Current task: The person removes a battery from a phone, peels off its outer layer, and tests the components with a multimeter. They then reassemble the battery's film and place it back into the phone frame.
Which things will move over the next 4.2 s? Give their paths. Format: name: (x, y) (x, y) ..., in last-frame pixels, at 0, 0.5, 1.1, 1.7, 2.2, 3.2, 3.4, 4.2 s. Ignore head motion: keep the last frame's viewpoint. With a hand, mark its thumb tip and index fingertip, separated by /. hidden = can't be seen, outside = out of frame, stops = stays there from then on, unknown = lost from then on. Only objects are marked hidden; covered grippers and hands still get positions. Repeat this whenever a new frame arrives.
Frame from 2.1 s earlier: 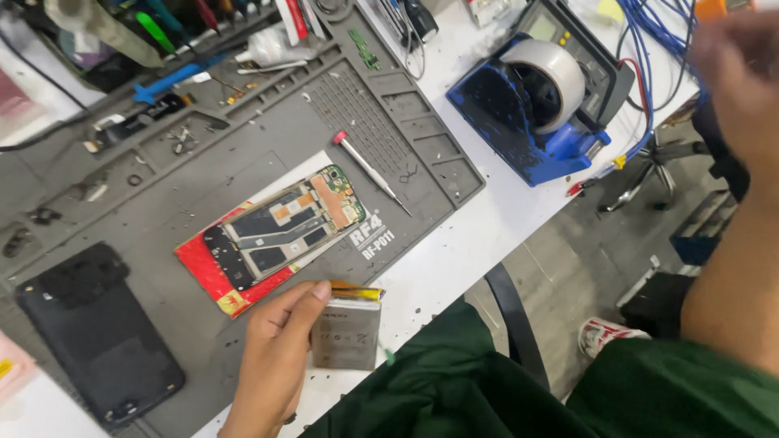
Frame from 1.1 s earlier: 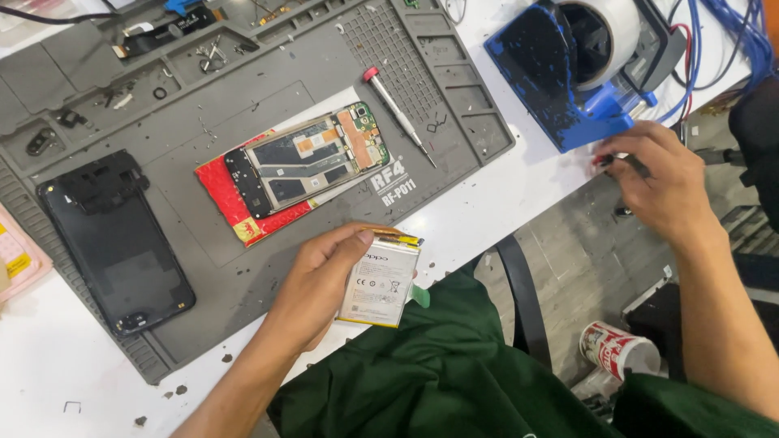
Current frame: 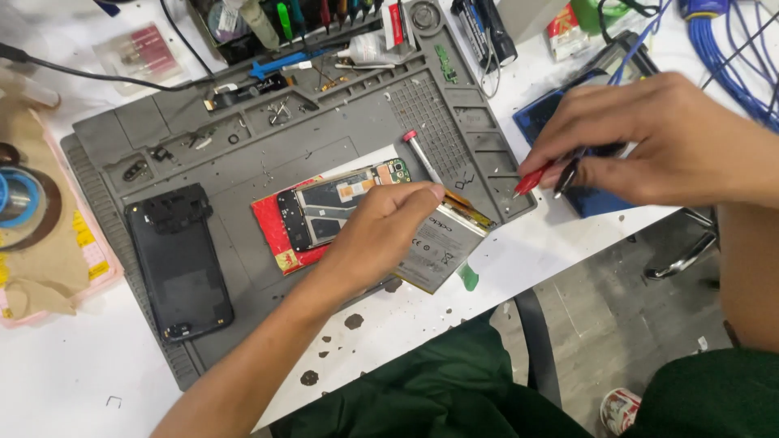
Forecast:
silver phone battery: (441, 246) (443, 252) (449, 265) (454, 268) (458, 266) (460, 272) (462, 272) (468, 345)
blue lead with red and black alligator clips: (545, 178) (501, 187) (507, 209) (510, 213) (504, 212) (496, 209) (494, 210) (517, 224)
left hand: (440, 187)/(406, 222) (445, 190)/(423, 233) (454, 211)/(467, 234) (459, 215)/(462, 247) (456, 207)/(418, 244) (451, 216)/(432, 254) (455, 217)/(437, 254) (451, 280)/(478, 297)
right hand: (566, 159)/(533, 152) (518, 180)/(494, 175) (521, 208)/(502, 197) (521, 214)/(505, 200) (520, 212)/(503, 200) (506, 215)/(491, 202) (504, 215)/(489, 202) (529, 223)/(519, 205)

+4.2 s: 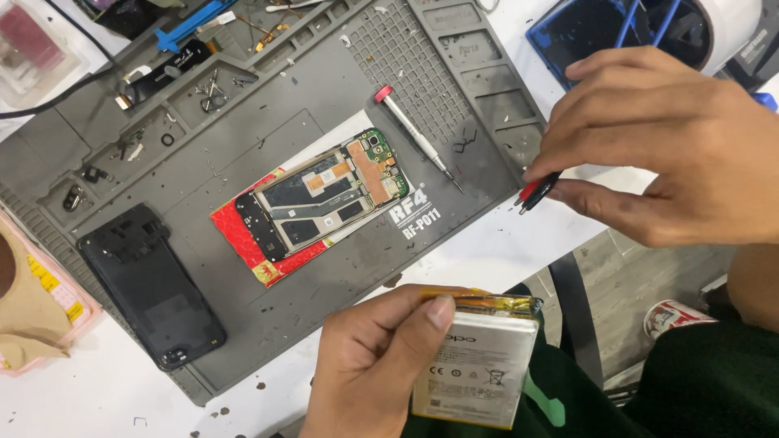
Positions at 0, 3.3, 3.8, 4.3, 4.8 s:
silver phone battery: (477, 363) (365, 289) stops
blue lead with red and black alligator clips: (537, 190) (521, 158) stops
orange multimeter: hidden (656, 245) (531, 223) (529, 235) (529, 235)
multimeter probe with black lead: hidden (480, 376) (456, 390) (414, 414) (349, 417)
left hand: (445, 300)/(485, 309) outside unknown
right hand: (551, 200)/(536, 177) (692, 298)/(731, 240) (550, 237)/(544, 223) outside (395, 416)/(382, 390)

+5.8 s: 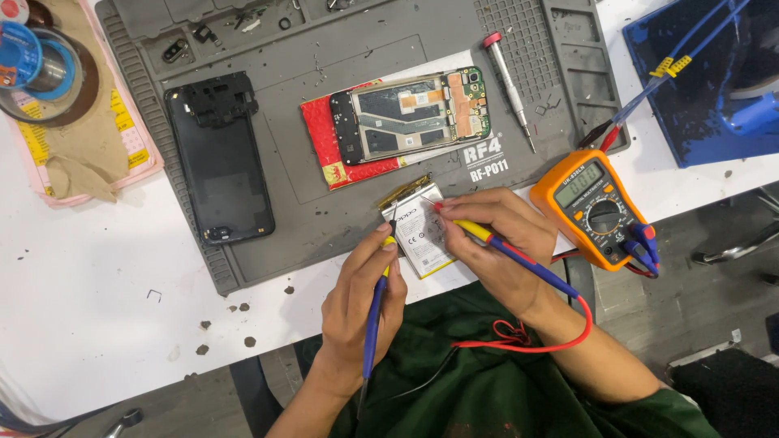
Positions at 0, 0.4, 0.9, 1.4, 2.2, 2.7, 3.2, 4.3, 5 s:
silver phone battery: (420, 229) (420, 229) (420, 229) (420, 229) (420, 229) (420, 229) (420, 229) (444, 203) (495, 108)
blue lead with red and black alligator clips: (602, 136) (602, 136) (602, 136) (602, 136) (602, 136) (602, 136) (602, 136) (592, 127) (609, 94)
multimeter probe with red lead: (502, 246) (494, 239) (493, 239) (493, 241) (492, 241) (493, 239) (566, 290) hidden hidden
multimeter probe with black lead: (379, 296) (380, 293) (380, 290) (379, 291) (377, 291) (378, 290) (502, 294) hidden hidden
left hand: (397, 266)/(391, 251) (397, 262)/(394, 249) (397, 260)/(390, 247) (394, 258)/(391, 246) (395, 258)/(390, 244) (395, 259)/(391, 244) (514, 293)/(525, 283) (466, 222)/(418, 169) (505, 93)/(504, 79)
right hand: (442, 217)/(445, 212) (441, 212)/(443, 206) (441, 209)/(438, 205) (440, 209)/(439, 207) (440, 208)/(439, 207) (440, 209)/(439, 206) (552, 258)/(550, 249) (613, 130)/(600, 126) (623, 106)/(619, 84)

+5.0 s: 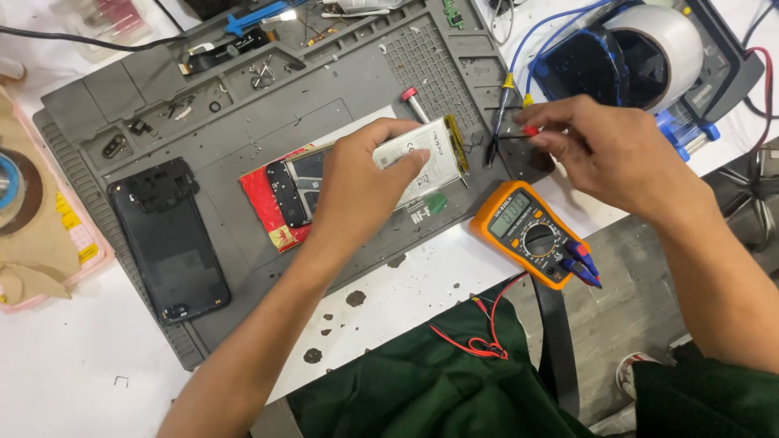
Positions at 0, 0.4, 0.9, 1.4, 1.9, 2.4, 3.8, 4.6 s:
silver phone battery: (420, 161) (426, 141) (423, 140) (428, 141) (424, 143) (425, 144) (430, 136) (435, 106)
blue lead with red and black alligator clips: (521, 134) (488, 113) (478, 114) (481, 117) (477, 117) (485, 120) (477, 120) (496, 81)
left hand: (422, 151)/(423, 135) (422, 139)/(428, 120) (420, 142)/(424, 116) (424, 145)/(430, 121) (424, 144)/(428, 119) (423, 138)/(424, 118) (426, 138)/(431, 110) (429, 99)/(442, 87)
right hand: (537, 141)/(530, 123) (489, 119)/(484, 105) (476, 119)/(469, 107) (476, 119)/(472, 111) (475, 120)/(466, 101) (502, 155)/(495, 140) (480, 138)/(477, 135) (516, 126)/(522, 97)

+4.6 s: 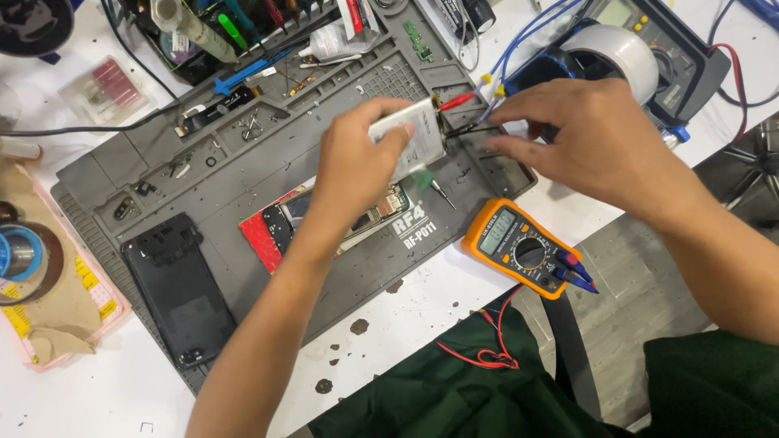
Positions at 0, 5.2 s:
silver phone battery: (411, 137) (441, 111)
blue lead with red and black alligator clips: (460, 114) (488, 75)
left hand: (405, 131)/(417, 118) (165, 257)/(168, 243)

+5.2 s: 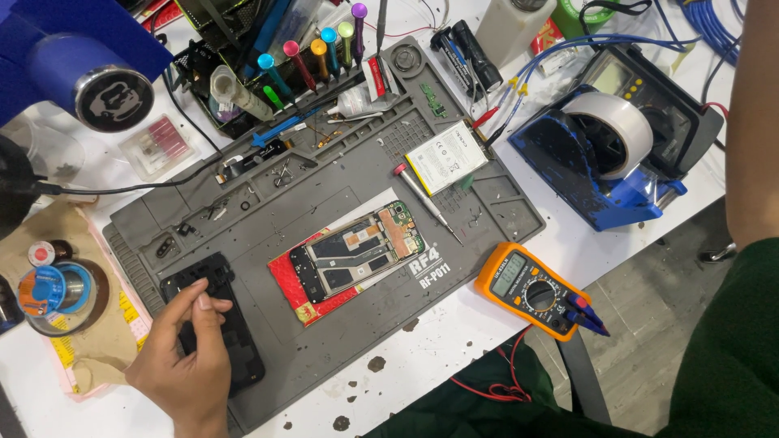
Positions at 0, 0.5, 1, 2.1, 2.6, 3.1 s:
orange multimeter: (531, 291) (531, 291) (531, 291) hidden (606, 297) (586, 265)
left hand: (196, 294)/(199, 282) (198, 295)/(200, 282) (387, 429)/(377, 424) (729, 335)/(747, 323) (581, 308)/(598, 287) (524, 411)/(519, 369)

